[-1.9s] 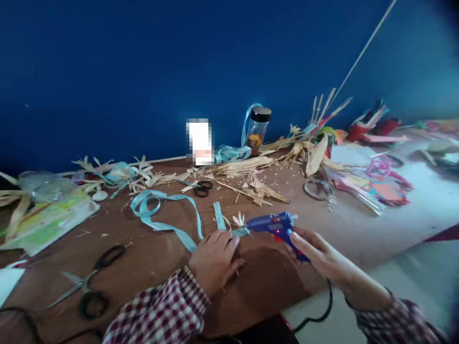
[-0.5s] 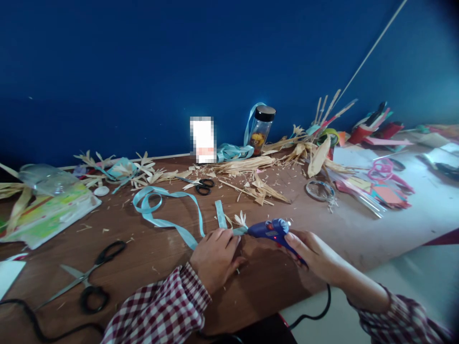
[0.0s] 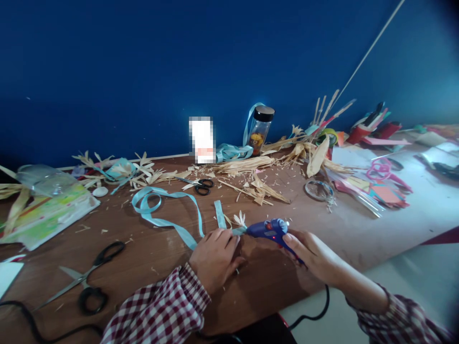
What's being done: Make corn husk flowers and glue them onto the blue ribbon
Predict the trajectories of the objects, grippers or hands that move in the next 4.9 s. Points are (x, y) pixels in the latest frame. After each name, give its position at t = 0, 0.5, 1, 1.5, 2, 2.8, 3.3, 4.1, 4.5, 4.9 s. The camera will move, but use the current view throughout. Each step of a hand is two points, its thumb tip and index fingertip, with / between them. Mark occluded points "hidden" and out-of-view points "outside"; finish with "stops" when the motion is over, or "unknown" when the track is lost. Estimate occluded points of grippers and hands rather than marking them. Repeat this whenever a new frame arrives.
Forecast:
blue hot glue gun: (273, 232) (272, 232) (270, 227) (272, 227) (271, 232) (324, 197) (318, 199) stops
left hand: (241, 258)/(239, 240) (241, 258)/(238, 240) (241, 258)/(239, 239) (241, 257)/(238, 239) (240, 256)/(238, 240) (240, 255)/(239, 239) (240, 256)/(240, 239) (230, 232)/(233, 230) (230, 232)/(233, 233) (223, 234)/(232, 232)
right hand: (283, 236)/(284, 252) (282, 237)/(286, 253) (279, 232)/(284, 250) (280, 233)/(286, 251) (280, 238)/(283, 251) (325, 209)/(332, 200) (297, 208)/(291, 206) (242, 219)/(241, 222) (241, 223)/(242, 222) (240, 225)/(242, 223)

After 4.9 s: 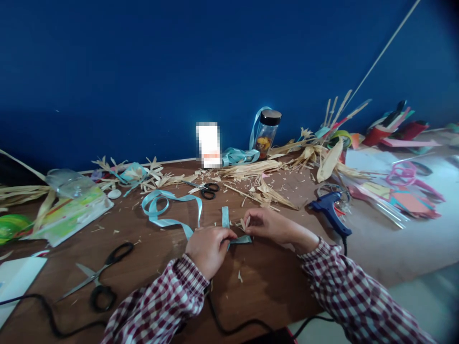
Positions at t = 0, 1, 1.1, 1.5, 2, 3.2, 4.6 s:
long light blue ribbon: (171, 210) (175, 216) stops
left hand: (227, 239)/(236, 238) (235, 253)/(241, 246) (236, 252)/(241, 245) (237, 251)/(241, 242) (242, 244)/(240, 242) (240, 243)/(237, 234) (243, 249)/(237, 241)

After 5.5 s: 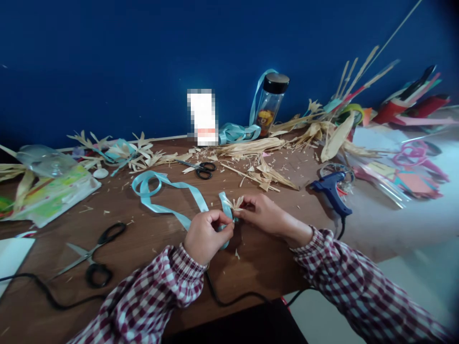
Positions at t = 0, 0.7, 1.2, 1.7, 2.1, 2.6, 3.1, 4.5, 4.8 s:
long light blue ribbon: (170, 198) (171, 198) (171, 198) (172, 198) (172, 199) (172, 199) (172, 199) (164, 208) (143, 203)
small corn husk flower: (237, 205) (235, 208) (236, 205) (236, 205) (233, 204) (235, 206) (236, 206) (245, 195) (244, 194)
left hand: (234, 226)/(232, 228) (235, 229)/(234, 230) (237, 226)/(232, 230) (240, 226)/(235, 226) (237, 224)/(234, 224) (239, 226)/(234, 229) (239, 228)/(237, 229) (134, 177)/(118, 160) (229, 203)/(237, 195)
right hand: (234, 213)/(238, 217) (234, 218)/(240, 219) (232, 215)/(244, 216) (234, 214)/(244, 216) (233, 216)/(240, 218) (235, 217)/(238, 221) (235, 215)/(240, 217) (245, 202)/(248, 204) (246, 202)/(250, 207)

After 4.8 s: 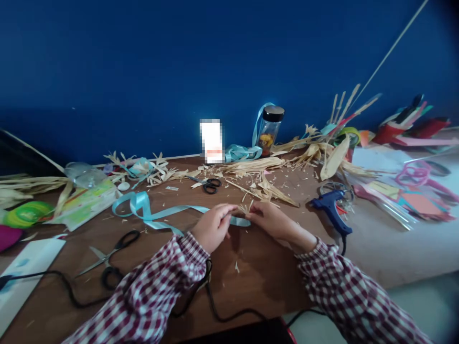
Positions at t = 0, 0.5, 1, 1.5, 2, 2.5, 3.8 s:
small corn husk flower: (245, 208) (243, 211) (241, 215) (241, 214) (246, 204) (244, 210) (245, 218)
left hand: (231, 216)/(238, 209) (238, 226)/(236, 226) (238, 230)/(238, 229) (240, 231)/(240, 228) (229, 233)/(230, 235) (232, 220)/(233, 225) (228, 229)/(229, 231)
right hand: (246, 216)/(251, 221) (242, 218)/(248, 223) (242, 221)/(247, 226) (242, 221)/(245, 225) (245, 210)/(249, 217) (244, 216)/(249, 223) (255, 212)/(247, 214)

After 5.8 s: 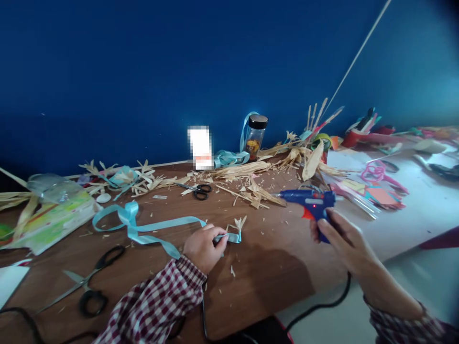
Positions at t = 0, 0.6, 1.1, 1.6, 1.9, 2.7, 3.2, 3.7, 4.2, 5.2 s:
blue hot glue gun: (314, 204) (268, 238) (263, 239) (261, 239) (261, 240) (260, 237) (263, 233) (261, 233) (261, 233) (262, 237)
right hand: (318, 222)/(315, 225) (280, 255)/(277, 253) (275, 255)/(268, 247) (276, 245)/(267, 242) (271, 245)/(269, 255) (270, 242)/(274, 258) (273, 239)/(279, 258) (273, 238)/(282, 257) (272, 239)/(281, 257) (273, 243)/(279, 259)

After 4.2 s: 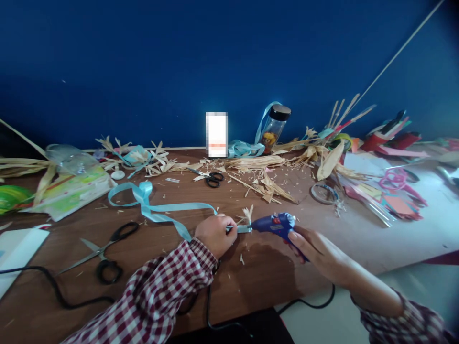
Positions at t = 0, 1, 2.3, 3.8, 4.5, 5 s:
blue hot glue gun: (278, 226) (280, 229) (344, 197) (320, 205) stops
left hand: (234, 226)/(234, 232) (234, 226)/(234, 231) (233, 226)/(234, 229) (237, 223)/(240, 224) (237, 229)/(239, 229) (239, 230)/(240, 231)
right hand: (288, 233)/(294, 251) (289, 237)/(292, 253) (342, 212)/(342, 200) (247, 213)/(249, 223) (245, 213)/(247, 213) (246, 217)/(248, 215)

